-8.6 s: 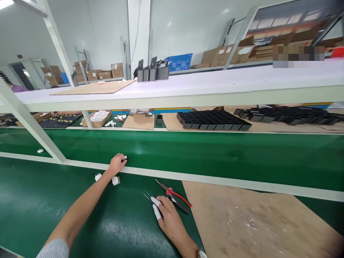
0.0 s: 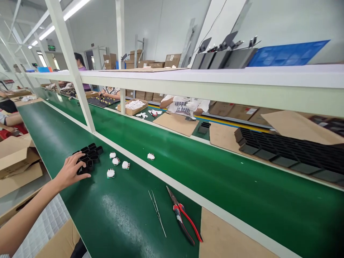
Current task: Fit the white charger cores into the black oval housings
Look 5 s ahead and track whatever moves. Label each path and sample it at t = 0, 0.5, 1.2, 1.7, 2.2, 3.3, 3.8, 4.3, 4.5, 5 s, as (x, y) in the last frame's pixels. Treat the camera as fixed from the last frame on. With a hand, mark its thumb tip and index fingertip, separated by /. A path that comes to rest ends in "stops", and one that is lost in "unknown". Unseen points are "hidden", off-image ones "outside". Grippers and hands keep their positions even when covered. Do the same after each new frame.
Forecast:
black oval housing: (82, 168) (98, 178) (122, 193) (123, 189) (123, 186) (122, 191) (123, 192) (124, 194) (125, 194) (128, 192)
white charger core: (151, 156) (151, 156) (138, 178) (136, 186) (135, 187) (127, 193) stops

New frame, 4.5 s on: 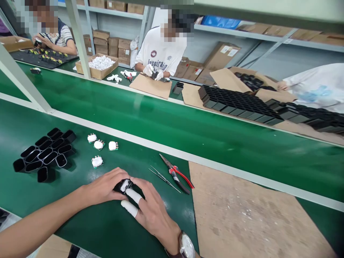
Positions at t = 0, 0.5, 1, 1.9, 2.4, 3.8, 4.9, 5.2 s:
black oval housing: (123, 186) (126, 183) (129, 187) (125, 122) (220, 163) stops
white charger core: (125, 186) (129, 185) (133, 185) (125, 119) (224, 161) stops
black oval housing: (61, 161) (61, 161) (61, 161) (53, 165) (48, 168) (120, 177) (124, 180) (124, 182)
white charger core: (113, 145) (113, 145) (113, 145) (113, 145) (113, 145) (139, 184) (133, 185) (133, 186)
left hand: (127, 197)/(132, 181) (123, 189)/(128, 190) (125, 189)/(129, 192) (123, 118)/(120, 116) (58, 169)/(55, 161) (123, 186)/(129, 166) (125, 187)/(133, 166) (125, 187)/(134, 168)
right hand: (127, 200)/(127, 191) (133, 193)/(129, 183) (136, 194)/(132, 178) (143, 182)/(137, 172) (126, 168)/(121, 156) (143, 190)/(137, 180) (141, 193)/(137, 186) (139, 194)/(135, 189)

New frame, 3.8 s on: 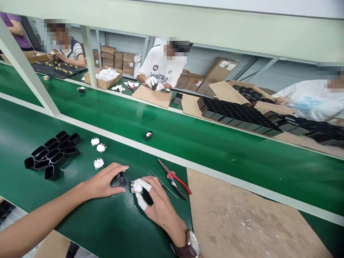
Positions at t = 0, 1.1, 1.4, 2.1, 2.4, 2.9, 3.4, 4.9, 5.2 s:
metal tweezers: (163, 185) (163, 185) (163, 185) (163, 185) (163, 185) (163, 185) (163, 185) (135, 187) (136, 190)
black oval housing: (120, 180) (124, 183) (124, 184) (123, 189) (120, 189) (120, 188) (123, 189) stops
white charger core: (137, 186) (132, 187) (132, 188) (129, 189) stops
left hand: (123, 188)/(129, 169) (125, 188)/(132, 167) (124, 188)/(133, 169) (125, 194)/(134, 173) (122, 196)/(133, 171) (124, 193)/(132, 171) stops
right hand: (141, 191)/(136, 181) (139, 194)/(135, 185) (137, 194)/(133, 188) (132, 198)/(129, 190) (128, 196)/(127, 187) (131, 197)/(123, 191) (145, 186)/(143, 173) (140, 196)/(139, 206) (143, 195)/(136, 195)

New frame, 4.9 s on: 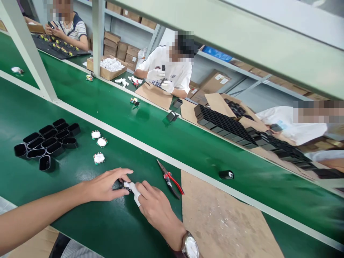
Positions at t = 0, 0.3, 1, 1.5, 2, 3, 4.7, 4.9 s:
metal tweezers: (134, 185) (136, 188) (135, 188) (137, 187) (140, 186) (151, 180) (161, 182) (161, 182)
black oval housing: (124, 186) (125, 187) (124, 188) (126, 188) (127, 188) (141, 191) (140, 127) (140, 127)
white charger core: (128, 185) (128, 186) (128, 188) (129, 187) (129, 187) hidden (141, 124) (141, 124)
white charger core: (17, 70) (17, 70) (17, 70) (17, 70) (17, 70) (17, 70) (17, 70) (98, 103)
left hand: (126, 192)/(134, 173) (127, 192)/(134, 172) (126, 192)/(133, 171) (126, 192)/(132, 171) (126, 191)/(133, 174) (130, 183)/(127, 183) unknown
right hand: (141, 194)/(139, 204) (145, 194)/(138, 193) (145, 194)/(137, 192) (147, 193)/(139, 192) (150, 192)/(141, 188) (151, 184)/(147, 173) (119, 250)/(115, 246) (126, 177)/(121, 172)

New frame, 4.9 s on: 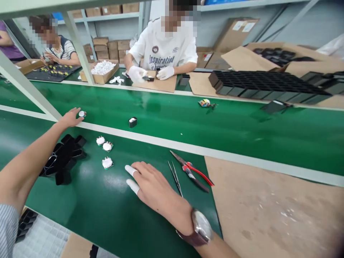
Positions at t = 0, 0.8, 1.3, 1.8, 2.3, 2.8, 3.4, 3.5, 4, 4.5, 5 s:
white charger core: (107, 163) (133, 171) (132, 172) (142, 176) (140, 176) (148, 177) (147, 180) (146, 182) (138, 189) stops
white charger core: (82, 114) (115, 162) (117, 159) stops
black oval housing: (61, 178) (59, 181) (58, 182) (54, 176) (114, 177) (132, 173) (127, 185) (128, 184) (131, 184) stops
left hand: (86, 118)/(81, 109) (113, 165)/(121, 151) (64, 186)/(62, 177) (58, 177)/(56, 168) (115, 189)/(112, 190) (132, 187)/(135, 161) (133, 201)/(138, 175) (135, 200)/(137, 179) (140, 192)/(136, 176) stops
right hand: (131, 179)/(126, 175) (141, 178)/(131, 162) (135, 175)/(131, 164) (143, 181)/(139, 167) (145, 182)/(141, 166) (155, 181)/(150, 171) (155, 186)/(151, 176) (154, 189)/(151, 178) (147, 196)/(141, 188) (145, 197)/(139, 190) (144, 195)/(138, 190)

